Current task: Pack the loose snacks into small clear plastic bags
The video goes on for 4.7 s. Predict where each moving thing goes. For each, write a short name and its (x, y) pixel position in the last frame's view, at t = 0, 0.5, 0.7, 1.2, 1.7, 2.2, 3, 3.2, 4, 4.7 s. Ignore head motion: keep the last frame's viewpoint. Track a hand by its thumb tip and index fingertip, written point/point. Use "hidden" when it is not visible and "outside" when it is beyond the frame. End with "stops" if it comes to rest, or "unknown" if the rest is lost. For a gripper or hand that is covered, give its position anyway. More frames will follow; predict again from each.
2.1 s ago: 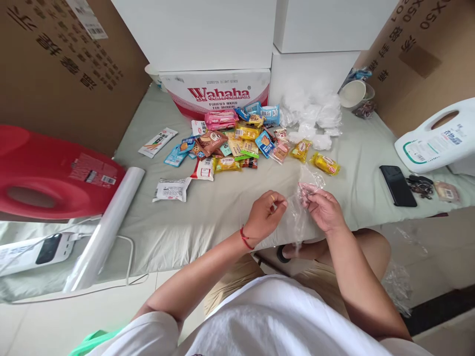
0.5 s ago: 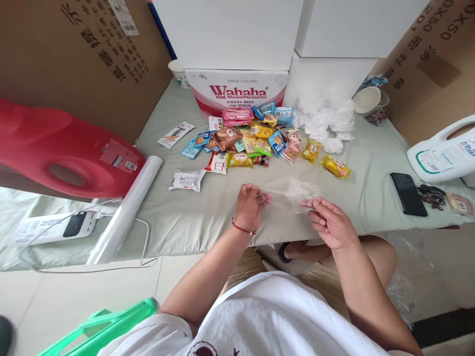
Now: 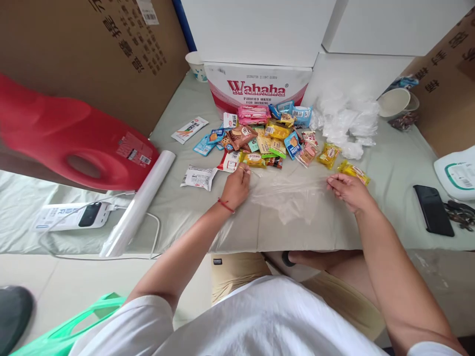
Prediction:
clear plastic wrap sheet: (289, 195) (290, 177) (287, 180) (300, 198) (306, 211) (310, 218) (310, 222) (299, 220) (304, 230) (288, 219)
left hand: (252, 172)/(250, 173) (258, 166)/(256, 169) (258, 166)/(256, 169) (251, 168)/(249, 169) (255, 173)/(246, 172) (272, 201)/(270, 207) (259, 207)/(254, 207) (249, 211)/(243, 213) (273, 223)/(279, 223) (264, 205)/(264, 194)
right hand: (325, 177)/(327, 181) (314, 164)/(319, 152) (283, 170)/(288, 145) (291, 232)/(278, 232) (275, 243)/(259, 237) (275, 242)/(258, 234) (278, 250)/(272, 243) (284, 239)/(277, 240) unknown

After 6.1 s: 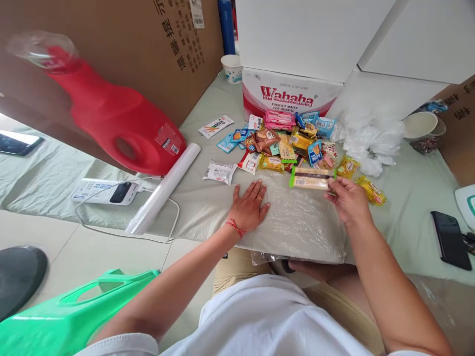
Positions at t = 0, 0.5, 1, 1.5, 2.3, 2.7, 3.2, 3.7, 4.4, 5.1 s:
clear plastic wrap sheet: (298, 218) (298, 218) (298, 218) (298, 218) (298, 218) (298, 218) (298, 218) (298, 218) (298, 218) (296, 199)
green-edged wafer packet: (312, 179) (295, 208) (292, 213) (291, 209) (291, 209) (291, 209) hidden hidden hidden hidden
green-edged wafer packet: (286, 149) (286, 149) (286, 149) (286, 149) (300, 194) (292, 204) (294, 206) (299, 209) stops
left hand: (268, 203)/(267, 186) (266, 201)/(268, 186) (266, 201)/(267, 186) (265, 201)/(267, 186) (265, 202)/(267, 186) (265, 202)/(267, 186) (265, 202)/(267, 186) (263, 200)/(265, 185) (256, 247)/(275, 225) (230, 192)/(231, 183)
right hand: (328, 178)/(327, 180) (309, 207)/(306, 207) (293, 218)/(287, 202) (290, 191)/(290, 182) (315, 196)/(316, 198) (297, 211)/(293, 192) (292, 214)/(286, 199) (301, 227)/(298, 206) (326, 221)/(318, 221) (317, 179)/(313, 177)

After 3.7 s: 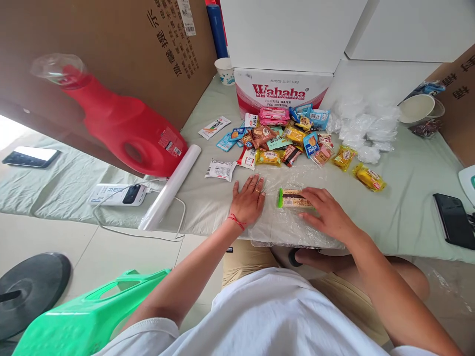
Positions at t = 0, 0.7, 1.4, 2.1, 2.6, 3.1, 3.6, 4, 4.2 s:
clear plastic wrap sheet: (292, 210) (292, 210) (293, 190) (291, 189) (286, 198) (288, 199) (306, 196) (300, 197) (298, 202)
left hand: (262, 193)/(264, 179) (258, 236)/(275, 215) (230, 186)/(230, 178) (286, 206)/(296, 194) (240, 181)/(247, 181) (269, 197)/(261, 197) (294, 197)/(295, 196) (294, 198)/(284, 183) (292, 201)/(290, 191)
right hand: (300, 215)/(296, 195) (323, 207)/(316, 208) (313, 169)/(310, 168) (301, 180)/(297, 183) (301, 207)/(283, 207) (301, 211)/(286, 208) (328, 184)/(319, 185) (318, 196)/(317, 195) (311, 200)/(308, 200)

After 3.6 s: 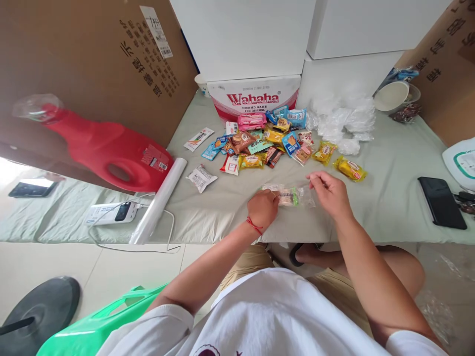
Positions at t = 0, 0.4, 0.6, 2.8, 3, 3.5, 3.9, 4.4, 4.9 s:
clear plastic wrap sheet: (287, 196) (284, 196) (281, 202) (405, 116) (409, 118) stops
green-edged wafer packet: (283, 197) (285, 197) (281, 202) (405, 116) (409, 118) stops
clear plastic wrap sheet: hidden hidden hidden (346, 148) (346, 148) (343, 165) (324, 173) (325, 176) (325, 182)
crumpled clear plastic wad: (349, 146) (349, 146) (349, 146) (349, 146) (349, 146) (349, 161) (384, 168) (362, 143) (362, 143)
left hand: (277, 197)/(280, 196) (278, 198)/(267, 185) (277, 202)/(274, 193) (340, 216)/(327, 220) (335, 218)/(327, 222) (335, 180)/(329, 175) (323, 166)/(321, 172) (324, 169)/(319, 172) (324, 167)/(317, 178)
right hand: (304, 182)/(299, 183) (301, 194)/(301, 193) (293, 198)/(291, 199) (408, 108)/(400, 116) (357, 136)/(361, 134) (346, 158)/(354, 165) (385, 161)/(390, 174) (342, 157)/(342, 161) (335, 178)/(334, 180)

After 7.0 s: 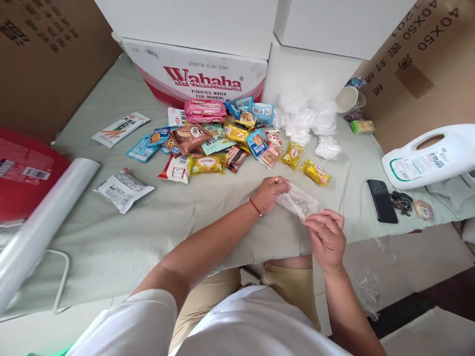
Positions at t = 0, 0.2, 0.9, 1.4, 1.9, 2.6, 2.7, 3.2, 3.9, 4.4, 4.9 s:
clear plastic wrap sheet: (297, 202) (293, 211) (284, 226) (281, 225) (274, 222) (277, 224) (276, 225) (262, 224) (260, 213) (259, 208) (267, 213)
left hand: (294, 186)/(281, 190) (287, 193)/(283, 195) (280, 215)/(274, 204) (276, 201)/(267, 205) (274, 213)/(257, 188) (247, 209)/(242, 208) (243, 209)/(239, 208) (242, 211)/(234, 212) (236, 202)/(226, 203) (223, 193)/(214, 197) (214, 195)/(208, 197)
right hand: (309, 222)/(300, 222) (306, 233)/(294, 235) (294, 246)/(282, 251) (303, 254)/(297, 248) (287, 214)/(286, 213) (308, 222)/(308, 219) (308, 223)/(306, 222) (279, 201)/(284, 176) (256, 188)/(259, 178) (307, 216)/(304, 216) (338, 235)/(330, 240)

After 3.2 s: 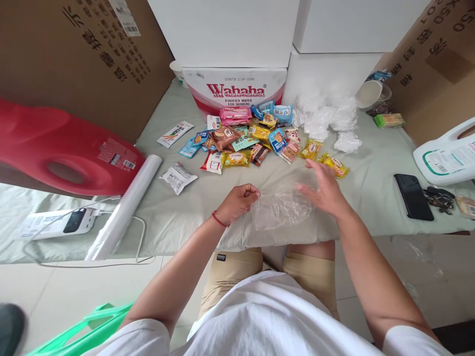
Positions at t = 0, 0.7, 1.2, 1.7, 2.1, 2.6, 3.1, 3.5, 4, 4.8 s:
clear plastic wrap sheet: (282, 209) (280, 201) (279, 195) (287, 202) (269, 214) (281, 213) (296, 208) (285, 210) (275, 215) (270, 210)
left hand: (265, 195)/(258, 196) (260, 188)/(252, 190) (249, 181)/(241, 184) (241, 183)/(237, 185) (226, 199)/(220, 202) (261, 206)/(267, 200) (256, 200)/(255, 186) (239, 210)/(237, 202) (243, 215)/(243, 216) (246, 188)/(245, 172)
right hand: (297, 186)/(301, 166) (277, 178)/(279, 170) (323, 199)/(321, 201) (356, 222)/(349, 228) (274, 242)/(264, 235) (288, 252)/(284, 264) (338, 210)/(326, 214) (288, 226)/(280, 213) (278, 190)/(270, 189) (251, 145)/(249, 146)

